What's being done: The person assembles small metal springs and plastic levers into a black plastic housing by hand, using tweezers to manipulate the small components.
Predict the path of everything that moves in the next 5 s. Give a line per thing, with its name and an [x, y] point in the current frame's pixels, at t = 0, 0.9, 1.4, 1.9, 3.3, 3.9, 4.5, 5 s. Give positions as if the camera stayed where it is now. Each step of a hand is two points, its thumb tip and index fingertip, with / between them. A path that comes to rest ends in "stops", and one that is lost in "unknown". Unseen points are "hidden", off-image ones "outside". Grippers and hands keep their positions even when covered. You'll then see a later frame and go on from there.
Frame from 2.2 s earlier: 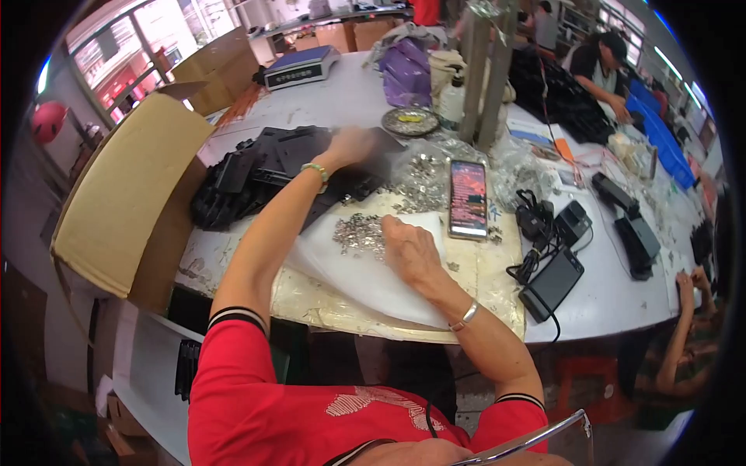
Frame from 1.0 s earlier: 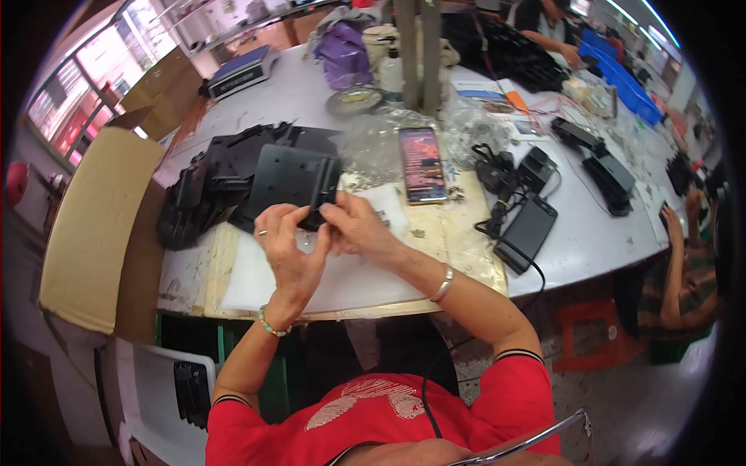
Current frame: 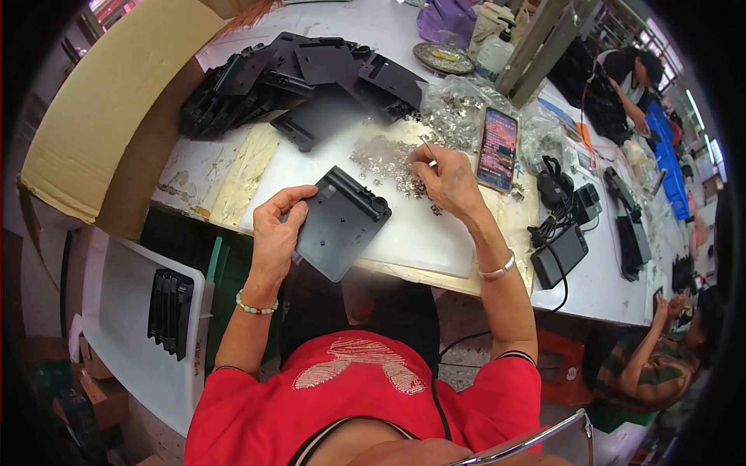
black plastic housing: [342, 223] [338, 232] [334, 235] [377, 232] [380, 235] stops
metal tweezers with green grip: hidden [376, 171] [390, 170] [419, 166] [390, 182] [382, 180] stops
left hand: [306, 206]/[314, 191] [322, 243]/[311, 214] [318, 205]/[306, 202] [343, 206]/[340, 219] [338, 215]/[333, 193] [350, 216]/[345, 194] stops
right hand: [416, 163]/[411, 160] [383, 183]/[387, 178] [388, 188]/[392, 185] [395, 187]/[400, 193] [370, 204]/[377, 206] [368, 204]/[376, 205] [365, 205]/[373, 207] [357, 200]/[372, 200]

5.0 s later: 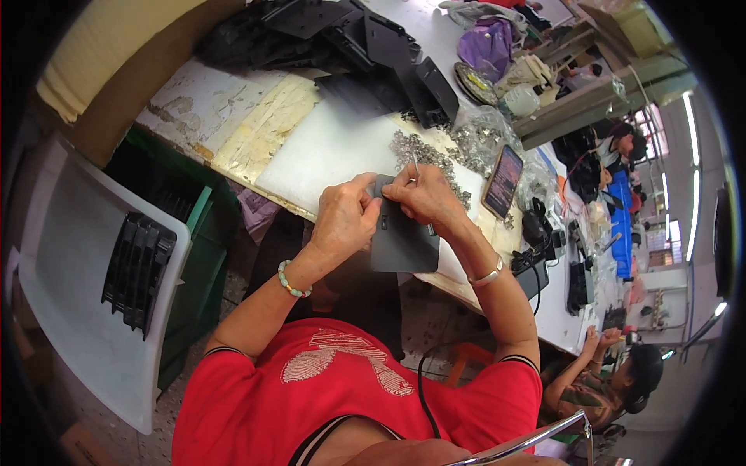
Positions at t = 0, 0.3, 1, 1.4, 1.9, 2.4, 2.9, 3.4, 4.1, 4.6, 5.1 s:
black plastic housing: [403, 231] [402, 227] [394, 229] [394, 230] [394, 230] [394, 230] [391, 238] [389, 224] [386, 223] [377, 224] [364, 223]
metal tweezers with green grip: [417, 175] [434, 204] [401, 200] [397, 203] [399, 201] [393, 199] hidden hidden hidden [402, 191] [390, 193]
left hand: [376, 203]/[375, 182] [373, 203]/[370, 183] [369, 196]/[368, 187] [368, 197]/[365, 185] [369, 197]/[367, 184] [370, 197]/[368, 184] [368, 197]/[372, 182] [360, 192]/[363, 177] [356, 190]/[359, 176] [356, 188]/[359, 174] [352, 186]/[353, 173]
right hand: [386, 190]/[398, 194] [431, 179]/[415, 188] [411, 206]/[418, 206] [409, 211]/[416, 208] [414, 210]/[415, 207] [410, 217]/[412, 212] [400, 222]/[405, 216] [502, 194]/[502, 184] [532, 192]/[532, 182] [405, 208]/[407, 208] [401, 211]/[405, 206]

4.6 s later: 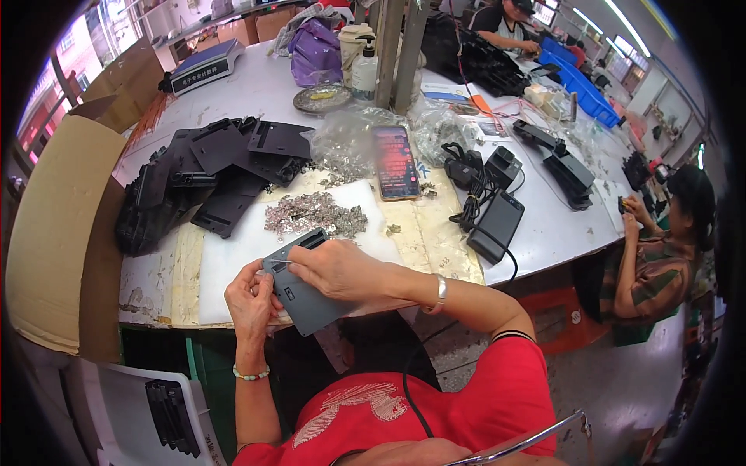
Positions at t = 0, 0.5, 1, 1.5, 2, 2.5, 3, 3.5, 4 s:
metal tweezers with green grip: [283, 261] [275, 270] [289, 249] [347, 197] [340, 189] [334, 180] [357, 189] [365, 230] [351, 235]
right hand: [294, 272]/[302, 268] [296, 276]/[298, 269] [310, 255]/[295, 246] [342, 206]/[344, 204] [304, 211]/[306, 206] [330, 193]/[332, 190] [361, 207]/[362, 205] [365, 245]/[367, 240] [348, 251]/[351, 249]

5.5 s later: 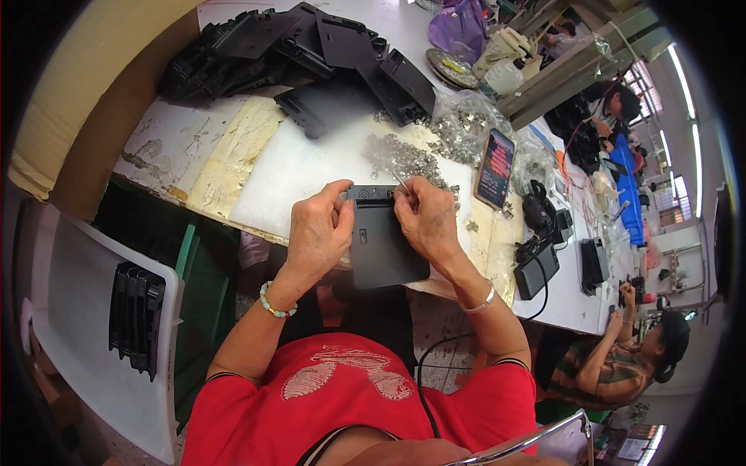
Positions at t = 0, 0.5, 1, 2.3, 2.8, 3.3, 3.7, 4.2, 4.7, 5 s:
metal tweezers with green grip: [404, 186] [403, 185] [405, 176] [390, 198] [396, 197] [393, 199] [390, 202] [407, 188] [423, 175] [421, 176]
right hand: [398, 196]/[401, 198] [398, 194]/[404, 195] [395, 189]/[405, 191] [407, 212]/[396, 201] [415, 212]/[402, 198] [416, 217]/[399, 200] [419, 222]/[404, 202] [398, 220]/[404, 214] [424, 185]/[433, 185] [428, 188]/[432, 186]

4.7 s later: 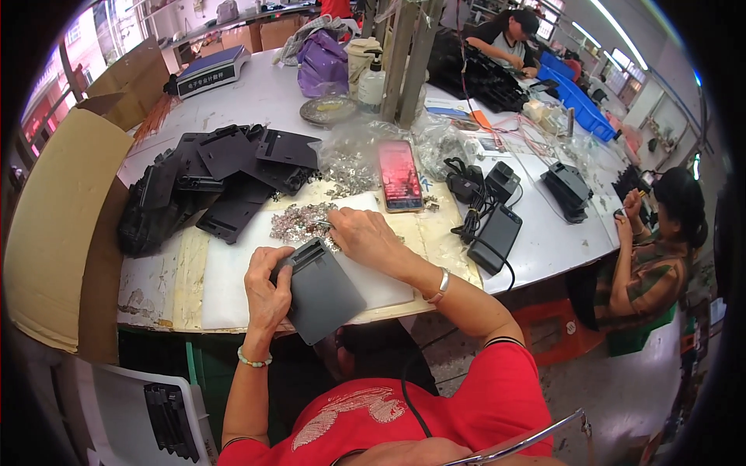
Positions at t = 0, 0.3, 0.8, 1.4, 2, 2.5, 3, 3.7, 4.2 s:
metal tweezers with green grip: [328, 225] [327, 227] [325, 224] [328, 219] [344, 218] [342, 214] [353, 207] [303, 220] hidden
right hand: [333, 233]/[341, 227] [339, 233]/[342, 229] [339, 232]/[345, 229] [335, 231]/[339, 226] [337, 241]/[335, 233] [342, 234]/[337, 226] [346, 216]/[346, 211] [316, 227]/[313, 220] [319, 227]/[320, 219]

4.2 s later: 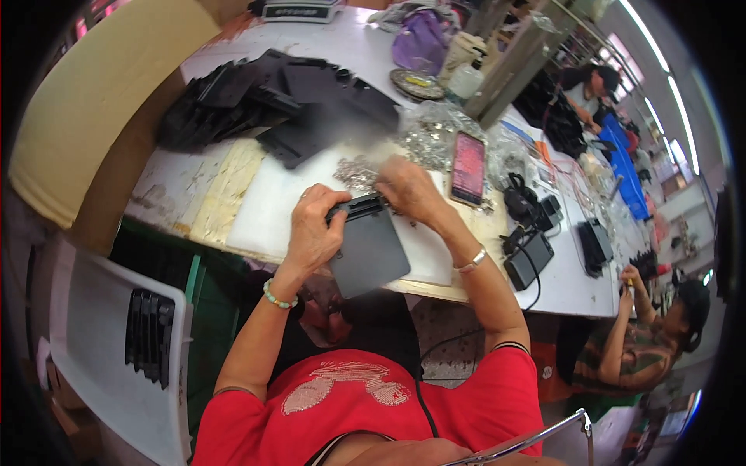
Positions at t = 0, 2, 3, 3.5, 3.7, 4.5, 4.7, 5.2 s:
metal tweezers with green grip: hidden hidden hidden hidden hidden [387, 169] [397, 172] [395, 183]
right hand: [379, 186]/[382, 179] [448, 144]/[470, 126] [449, 145]/[469, 128] [450, 139]/[467, 132] [403, 162]/[405, 167] [387, 177]/[393, 180] [392, 183]/[397, 190] [376, 206]/[372, 198]

